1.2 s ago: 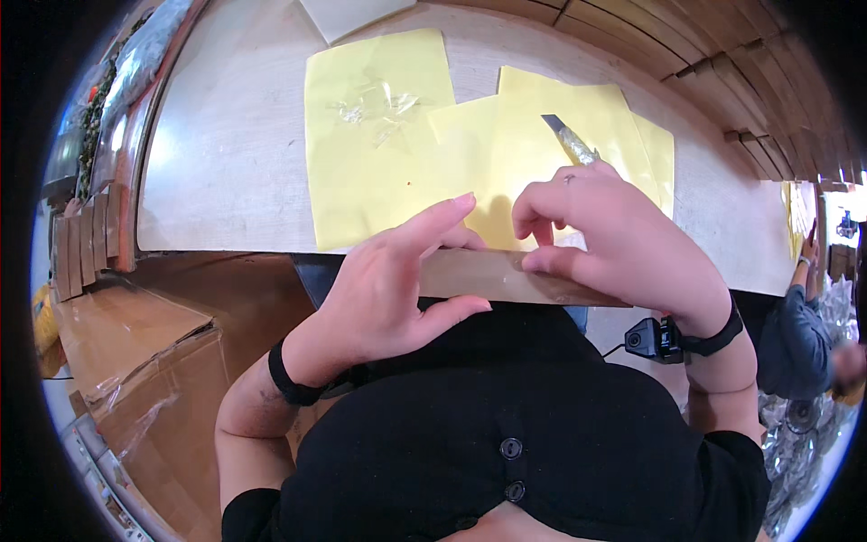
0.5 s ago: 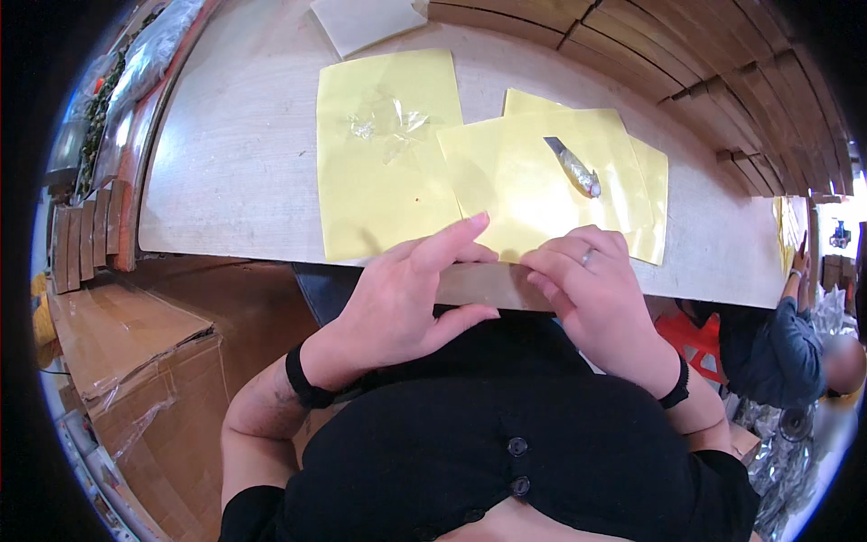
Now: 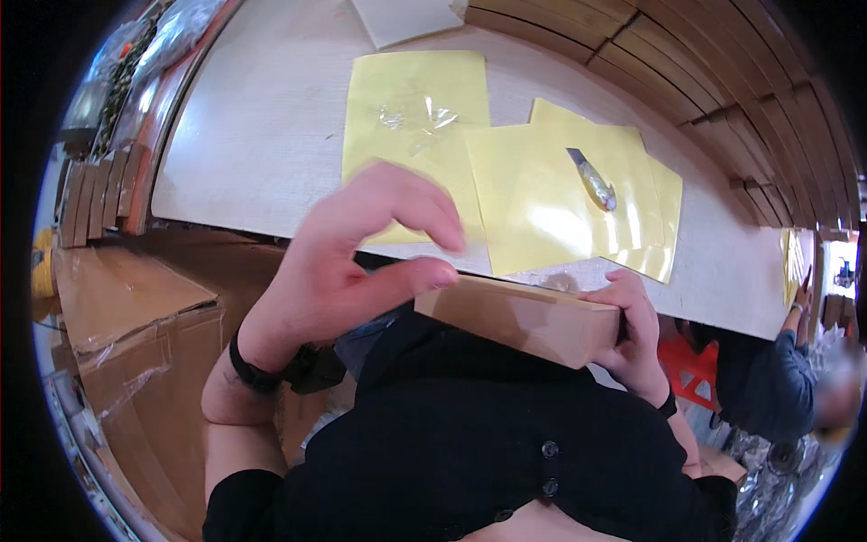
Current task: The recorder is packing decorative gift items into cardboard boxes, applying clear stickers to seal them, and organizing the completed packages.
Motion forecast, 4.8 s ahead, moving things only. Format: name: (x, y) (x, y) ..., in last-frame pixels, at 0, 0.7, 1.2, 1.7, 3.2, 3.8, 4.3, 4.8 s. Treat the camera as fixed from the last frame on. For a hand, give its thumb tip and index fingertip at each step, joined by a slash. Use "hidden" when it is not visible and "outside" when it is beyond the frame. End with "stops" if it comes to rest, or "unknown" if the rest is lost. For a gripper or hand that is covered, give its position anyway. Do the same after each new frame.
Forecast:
brown cardboard box with printed picture: (518, 320) (542, 309) stops
crinkled clear sticker: hidden hidden (594, 269) (583, 261) (550, 143) (532, 93) (537, 107) hidden
left hand: (441, 299)/(442, 244) (488, 347)/(517, 212) (524, 381)/(544, 277) (525, 398)/(538, 272) (510, 121)/(519, 145) (491, 65)/(520, 77) (496, 72)/(503, 83) (388, 80)/(392, 75)
right hand: (562, 361)/(592, 297) (576, 344)/(596, 302) (700, 268)/(671, 254) (596, 271)/(596, 265) (598, 164)/(578, 97) (561, 127)/(568, 129) (559, 133)/(568, 144) (577, 141)/(586, 145)

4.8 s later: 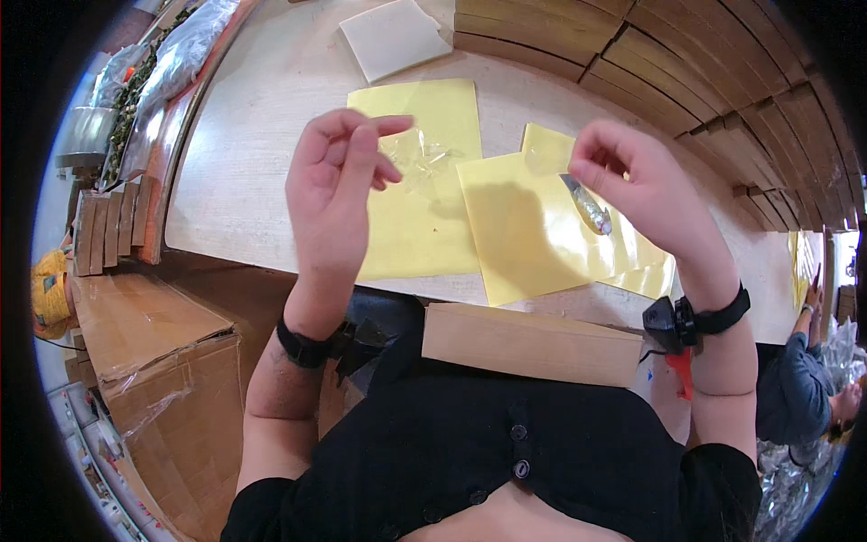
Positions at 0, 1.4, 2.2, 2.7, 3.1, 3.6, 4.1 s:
brown cardboard box with printed picture: (531, 346) (531, 346) (531, 346) (531, 346) (531, 346) (550, 319) (826, 338)
tape-wrapped utility blade: (587, 206) (496, 200) (481, 218) (488, 216) (505, 204) stops
clear sticker: hidden hidden (438, 227) (509, 315) (536, 318) (598, 292) hidden
left hand: (373, 132)/(378, 124) (431, 255)/(416, 209) (437, 258)/(433, 240) (470, 299)/(464, 291) (533, 346)/(518, 311) (585, 286)/(536, 254) (365, 191)/(382, 212)
right hand: (565, 175)/(576, 177) (513, 206)/(504, 191) (491, 218)/(483, 208) (504, 211)/(496, 198) (595, 210)/(586, 188) (585, 369)/(608, 308) unknown

